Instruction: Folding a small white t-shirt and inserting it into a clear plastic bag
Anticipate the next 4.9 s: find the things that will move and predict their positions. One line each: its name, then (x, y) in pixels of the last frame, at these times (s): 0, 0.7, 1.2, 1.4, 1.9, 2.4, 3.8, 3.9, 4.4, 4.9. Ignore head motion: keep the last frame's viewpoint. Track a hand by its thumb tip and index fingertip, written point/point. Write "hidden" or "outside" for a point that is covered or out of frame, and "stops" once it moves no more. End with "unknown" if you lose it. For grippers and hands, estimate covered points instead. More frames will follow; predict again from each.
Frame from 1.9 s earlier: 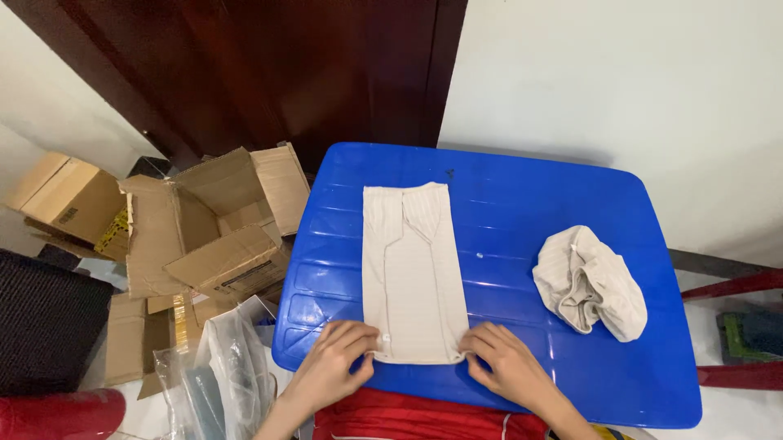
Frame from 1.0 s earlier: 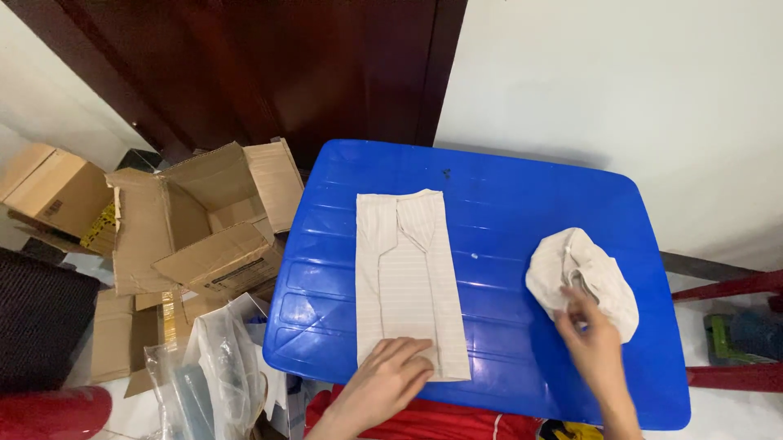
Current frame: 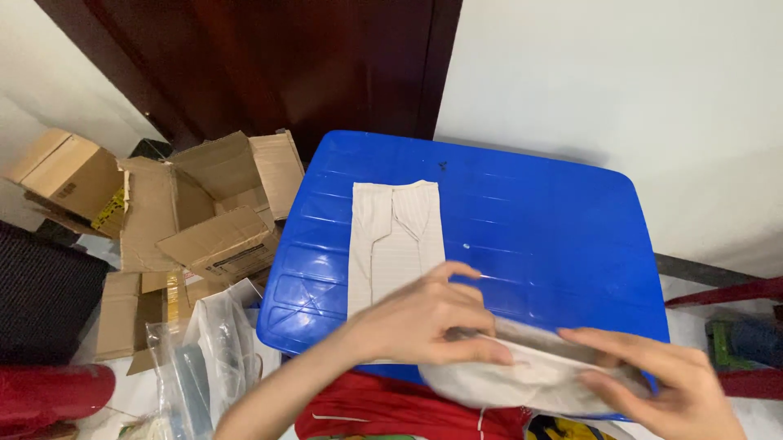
small white shorts: (532, 370) (493, 392) (555, 348) (511, 281) (557, 219) (527, 250) (541, 255) stops
left hand: (505, 364)/(483, 349) (503, 366)/(485, 352) (478, 311)/(468, 297) (506, 198)/(519, 185) (481, 249)/(510, 250) (521, 331)/(538, 327) (531, 330)/(547, 309) (526, 317)/(528, 288) (520, 322)/(510, 285) (510, 308)/(488, 275)
right hand: (577, 379)/(564, 336) (577, 376)/(575, 374) (628, 346)/(624, 323) (625, 237)/(626, 218) (589, 291)/(592, 283) (590, 261)/(588, 256) (558, 255)/(570, 230) (548, 254)/(555, 228) (482, 206)/(482, 183) (471, 205)/(470, 182)

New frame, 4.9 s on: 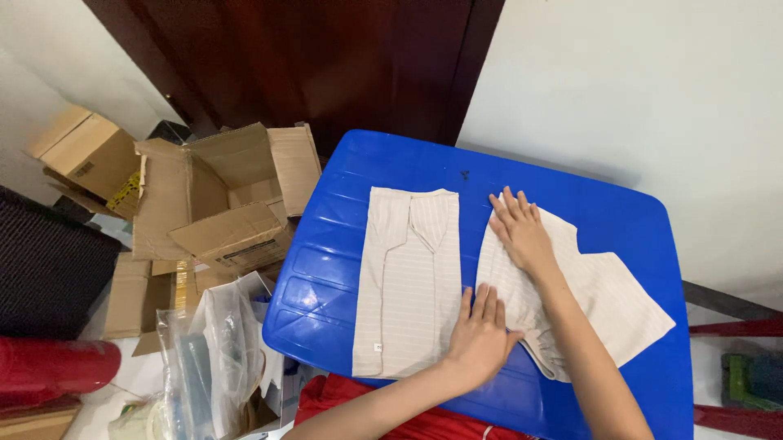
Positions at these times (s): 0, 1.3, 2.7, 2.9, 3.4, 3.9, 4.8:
small white shorts: (571, 288) (571, 288) (558, 285) (534, 264) (525, 261) (549, 280) (546, 272)
left hand: (523, 333)/(503, 295) (536, 356)/(534, 325) (554, 371)/(570, 369) (534, 337)/(546, 325) (500, 306)/(490, 283) (487, 281)/(490, 269) (489, 266)/(478, 256)
right hand: (491, 220)/(491, 195) (524, 250)/(536, 219) (667, 279)/(682, 273) (608, 208)/(621, 201) (569, 217)/(572, 210) (609, 288)/(618, 284) (577, 223)/(584, 221)

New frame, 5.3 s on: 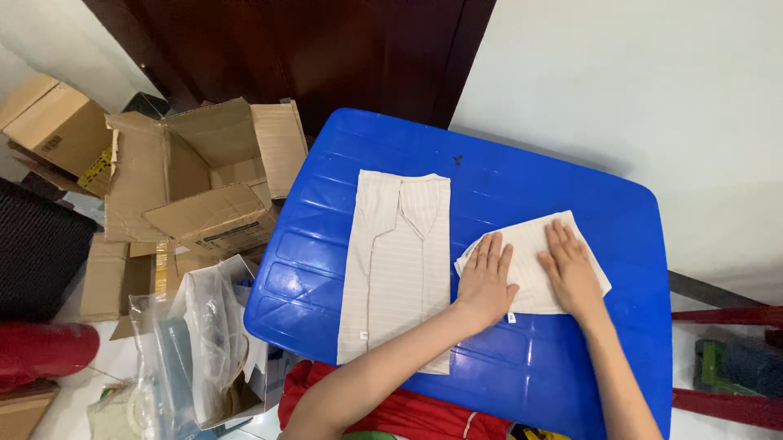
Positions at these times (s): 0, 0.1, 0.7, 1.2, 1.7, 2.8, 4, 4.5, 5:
small white shorts: (533, 265) (533, 265) (533, 265) (533, 265) (538, 265) (534, 305) (534, 305) (536, 307) (539, 302)
left hand: (518, 286)/(507, 247) (519, 286)/(508, 247) (517, 286)/(508, 246) (517, 285)/(507, 246) (474, 275)/(486, 268) (527, 276)/(530, 262) (483, 279)/(472, 269) (477, 280)/(478, 272) (524, 300)/(535, 266)
right hand: (541, 253)/(545, 226) (552, 252)/(559, 227) (550, 291)/(554, 261) (537, 254)/(543, 230) (501, 314)/(504, 291) (569, 305)/(579, 287) (545, 372)/(551, 378) (561, 374)/(564, 381) (512, 328)/(539, 297)

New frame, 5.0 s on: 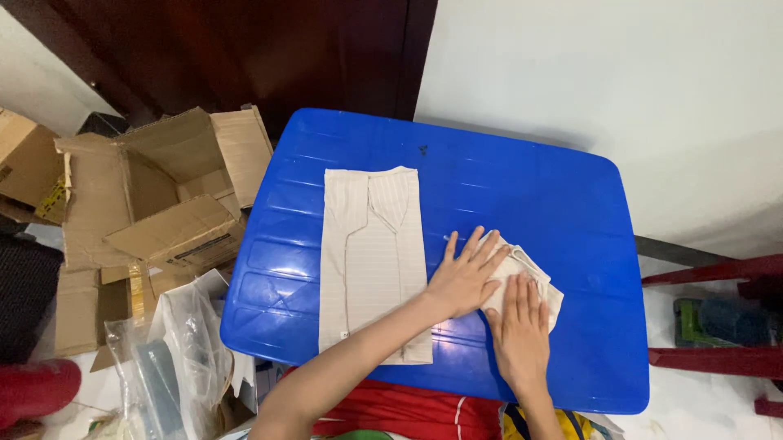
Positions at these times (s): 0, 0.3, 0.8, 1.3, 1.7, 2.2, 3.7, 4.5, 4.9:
small white shorts: (513, 280) (513, 280) (527, 284) (420, 287) (377, 226) (376, 204) stops
left hand: (500, 281)/(508, 246) (484, 282)/(496, 250) (491, 277)/(492, 275) (381, 248)/(399, 258) (353, 234)/(319, 189) (346, 211)/(323, 176) (378, 221)/(366, 186) (324, 367)/(332, 343) (322, 352)/(325, 342)
right hand: (491, 310)/(514, 277) (504, 342)/(520, 304) (575, 311)/(565, 310) (458, 275)/(450, 256) (407, 205)/(410, 198) (406, 200)/(426, 175) (384, 208)/(399, 178) (426, 365)/(415, 347) (430, 349)/(419, 345)

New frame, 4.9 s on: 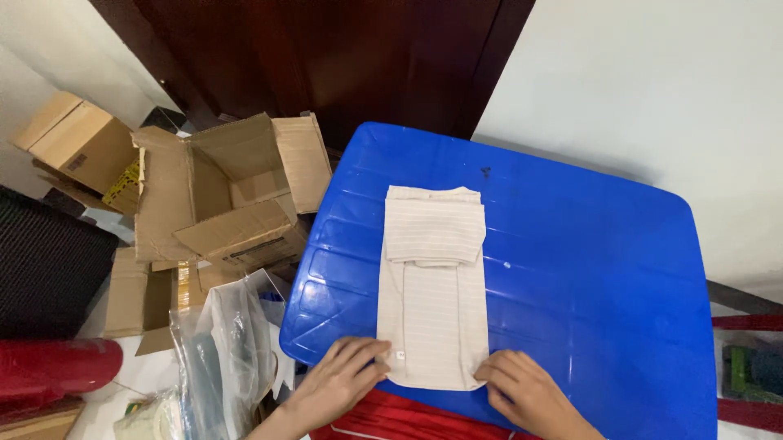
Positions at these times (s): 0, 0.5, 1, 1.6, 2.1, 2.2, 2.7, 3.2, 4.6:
small white t-shirt: (432, 287) (436, 222) (436, 222) (434, 225) (434, 225) (434, 225) (432, 226) (433, 225) (509, 249)
left hand: (382, 374)/(385, 365) (400, 183)/(398, 189) (392, 190)/(386, 185) (456, 218)/(453, 194) (431, 212)/(430, 187) (428, 211)/(429, 186) (391, 212)/(372, 202) (399, 212)/(383, 215) (573, 241)/(547, 222)
right hand: (487, 382)/(476, 376) (480, 190)/(477, 175) (477, 191)/(488, 172) (475, 222)/(483, 200) (441, 219)/(455, 190) (441, 218)/(458, 189) (460, 226)/(464, 201) (464, 224)/(469, 202) (569, 250)/(561, 242)

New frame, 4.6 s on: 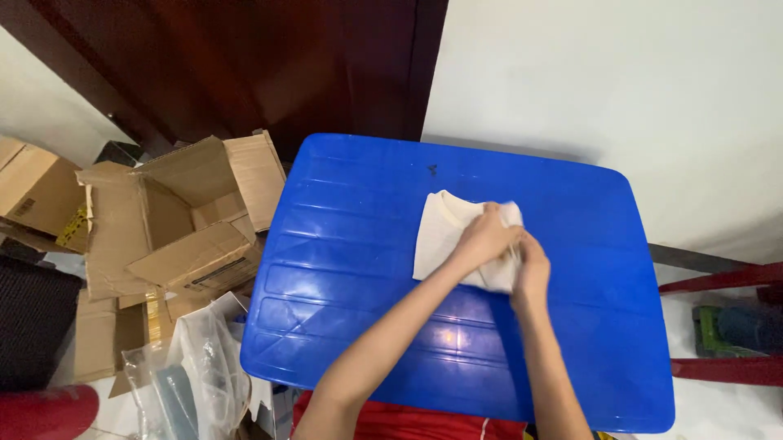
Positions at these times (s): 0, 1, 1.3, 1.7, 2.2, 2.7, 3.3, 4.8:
small white t-shirt: (466, 242) (472, 255) (472, 255) (472, 252) (477, 247) (481, 246) (476, 249) (474, 250)
left hand: (520, 227)/(497, 211) (504, 228)/(491, 230) (512, 223)/(499, 224) (510, 216)/(504, 219) (430, 237)/(424, 240) (432, 234)/(428, 241) (496, 247)/(494, 222) (105, 399)/(81, 388)
right hand: (521, 236)/(515, 229) (528, 226)/(531, 226) (524, 230)/(527, 232) (527, 228)/(532, 226) (460, 208)/(466, 211) (454, 206)/(459, 210) (518, 223)/(523, 223) (515, 266)/(525, 242)

